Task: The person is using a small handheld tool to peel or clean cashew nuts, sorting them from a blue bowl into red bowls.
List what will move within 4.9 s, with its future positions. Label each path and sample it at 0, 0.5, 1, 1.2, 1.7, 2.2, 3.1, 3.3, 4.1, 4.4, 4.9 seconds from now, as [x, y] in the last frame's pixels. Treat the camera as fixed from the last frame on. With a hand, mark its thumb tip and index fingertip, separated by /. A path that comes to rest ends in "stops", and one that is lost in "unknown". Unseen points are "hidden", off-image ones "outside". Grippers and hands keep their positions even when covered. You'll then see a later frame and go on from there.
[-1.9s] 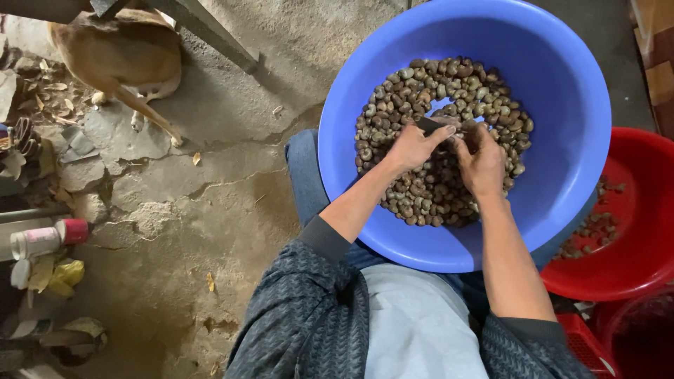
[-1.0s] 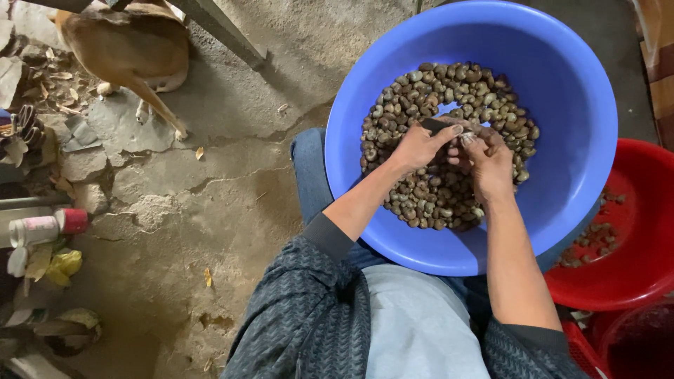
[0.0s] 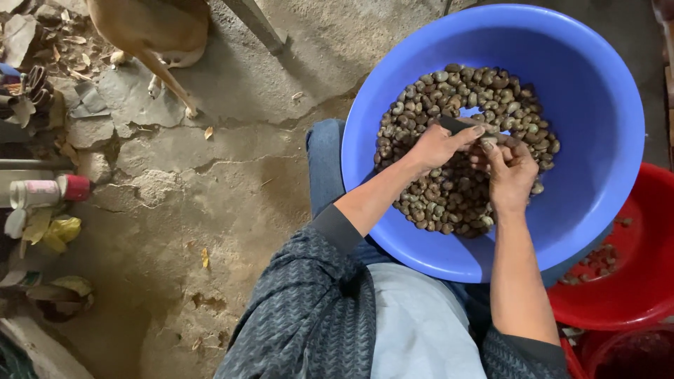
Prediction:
small dark peeling knife: [456, 124] [456, 128] [444, 121] [446, 120] [438, 122] [452, 118] [457, 130] stops
cashew nut: [489, 139] [522, 150] hidden hidden hidden hidden hidden hidden hidden hidden hidden
left hand: [482, 129]/[485, 126] [476, 133]/[482, 133] [463, 124]/[469, 121] [465, 125]/[472, 120] [461, 126]/[461, 125] [476, 118]/[475, 119] [476, 136]/[481, 132] [475, 135]/[479, 130] [478, 136]/[485, 131] stops
right hand: [490, 145]/[498, 138] [525, 156]/[534, 148] [655, 235]/[661, 238] [655, 245]/outside [500, 137]/[508, 122] [479, 143]/[489, 133] [489, 147]/[501, 141] [488, 147]/[500, 141] [493, 142]/[493, 140] [496, 142]/[493, 141] [498, 143]/[496, 134]

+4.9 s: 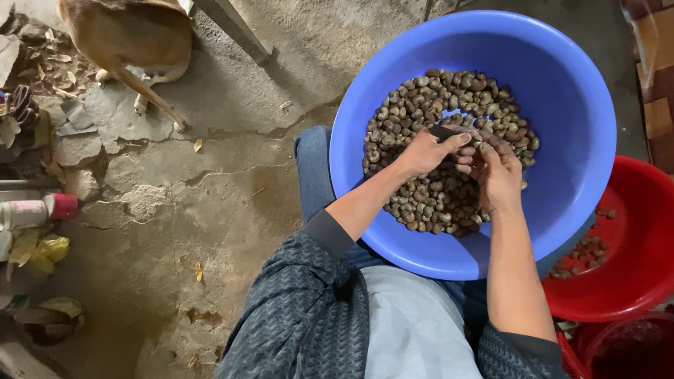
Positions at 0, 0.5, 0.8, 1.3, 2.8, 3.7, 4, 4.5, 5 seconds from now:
small dark peeling knife: [444, 133] [443, 133] [442, 132] [428, 126] [455, 126] [443, 131] [441, 128] [442, 128] [440, 122]
cashew nut: [478, 141] [475, 139] [470, 144] [527, 148] hidden hidden hidden hidden hidden
cashew nut: hidden hidden hidden hidden [483, 133] [478, 138] [476, 139] [471, 140] hidden
left hand: [464, 139]/[471, 139] [465, 136]/[468, 136] [462, 137]/[465, 129] [450, 129]/[453, 130] [483, 121]/[477, 124] [468, 131]/[475, 128] [467, 129]/[474, 126] [467, 128]/[473, 128] [466, 125]/[466, 142]
right hand: [483, 146]/[481, 137] [475, 147]/[480, 135] [471, 149]/[479, 139] [523, 156]/[535, 142] [488, 137]/[492, 133] [484, 141]/[488, 135] [476, 143]/[490, 135] [470, 145]/[484, 142] [531, 153]/[543, 145]

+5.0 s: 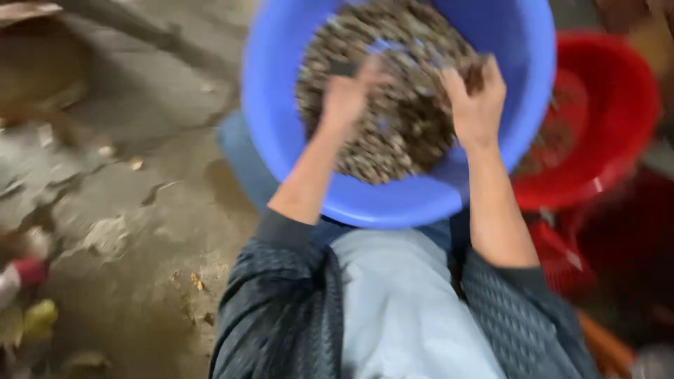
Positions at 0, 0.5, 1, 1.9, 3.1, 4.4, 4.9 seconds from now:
small dark peeling knife: [347, 68] [343, 77] [328, 73] [348, 75] [342, 72] [349, 76] [348, 74]
left hand: [373, 63]/[383, 81] [363, 74]/[369, 70] [346, 63]/[353, 63] [373, 64]/[376, 60] [371, 64]/[380, 59] stops
right hand: [448, 73]/[457, 59] [580, 130]/[592, 119] unknown

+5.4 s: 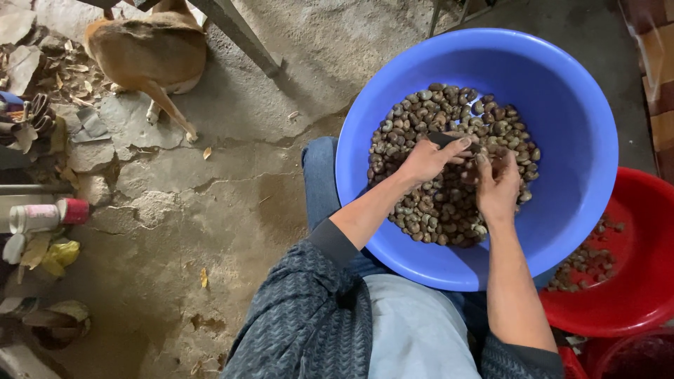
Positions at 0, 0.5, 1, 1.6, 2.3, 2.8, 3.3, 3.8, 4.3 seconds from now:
small dark peeling knife: [443, 139] [444, 140] [444, 141] [437, 138] [429, 125] [421, 126] [432, 129] [446, 134] [441, 130]
cashew nut: [479, 149] [485, 151] [476, 154] [523, 165] hidden hidden hidden hidden hidden
left hand: [472, 137]/[471, 135] [473, 140]/[473, 139] [467, 146]/[471, 142] [459, 140]/[456, 154] [447, 125]/[451, 124] [441, 122]/[446, 115] [454, 127]/[456, 129] [469, 139]/[470, 135] [465, 131]/[469, 133]
right hand: [483, 157]/[488, 153] [491, 155]/[494, 147] [478, 163]/[486, 152] [520, 167]/[529, 157] [644, 219]/[661, 211] [500, 142]/[509, 125] [492, 145]/[502, 138] [479, 143]/[478, 137] [482, 147]/[480, 141]

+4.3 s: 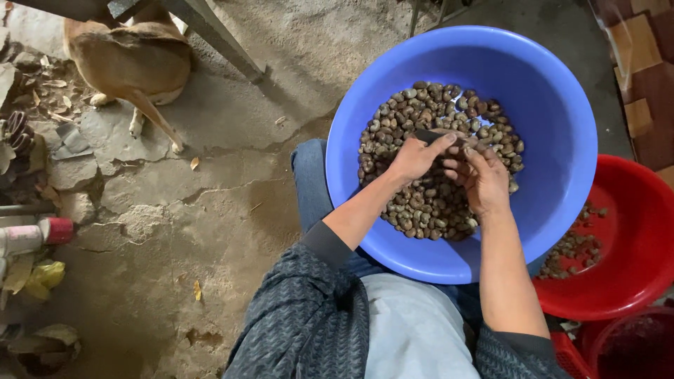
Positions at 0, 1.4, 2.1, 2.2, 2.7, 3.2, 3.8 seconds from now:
small dark peeling knife: [429, 136] [430, 140] [415, 136] [411, 134] [420, 136] [423, 136] [437, 148]
cashew nut: [463, 143] [462, 151] [520, 168] [578, 183] hidden hidden hidden
left hand: [452, 135]/[457, 137] [452, 140]/[457, 139] [435, 136]/[438, 139] [428, 136]/[432, 130] [439, 139]/[444, 133] [445, 142]/[441, 134] [454, 151]/[457, 146]
right hand: [470, 150]/[468, 144] [466, 157]/[473, 150] [517, 174]/[528, 166] [566, 189]/[583, 184] [585, 192]/[594, 183] [465, 169]/[468, 152] [464, 161]/[470, 150]

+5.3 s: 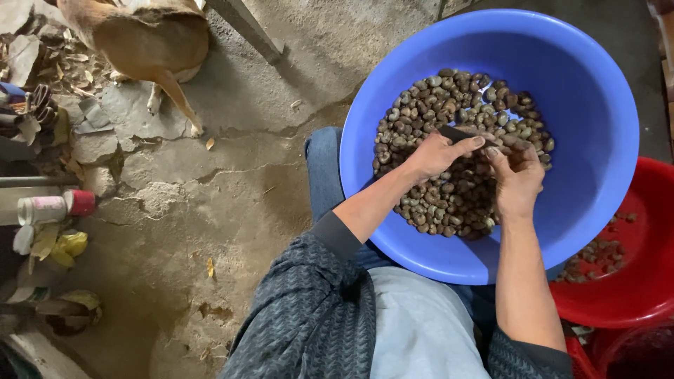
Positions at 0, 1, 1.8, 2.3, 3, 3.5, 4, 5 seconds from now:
small dark peeling knife: [456, 134] [453, 131] [456, 132] [441, 127] [416, 109] [416, 105] [453, 124] [451, 127]
cashew nut: [490, 146] [485, 148] [492, 146] [656, 210] hidden hidden hidden hidden
left hand: [484, 138]/[487, 133] [477, 137]/[480, 135] [478, 139]/[469, 145] [461, 133]/[466, 126] [436, 101]/[438, 92] [435, 93]/[440, 86] [475, 127]/[477, 123] [472, 128]/[476, 127]
right hand: [492, 150]/[504, 141] [481, 151]/[496, 141] [495, 153]/[499, 153] [648, 212]/[653, 211] [490, 117]/[498, 96] [454, 135]/[454, 125] [476, 140]/[477, 136] [486, 142]/[485, 136]

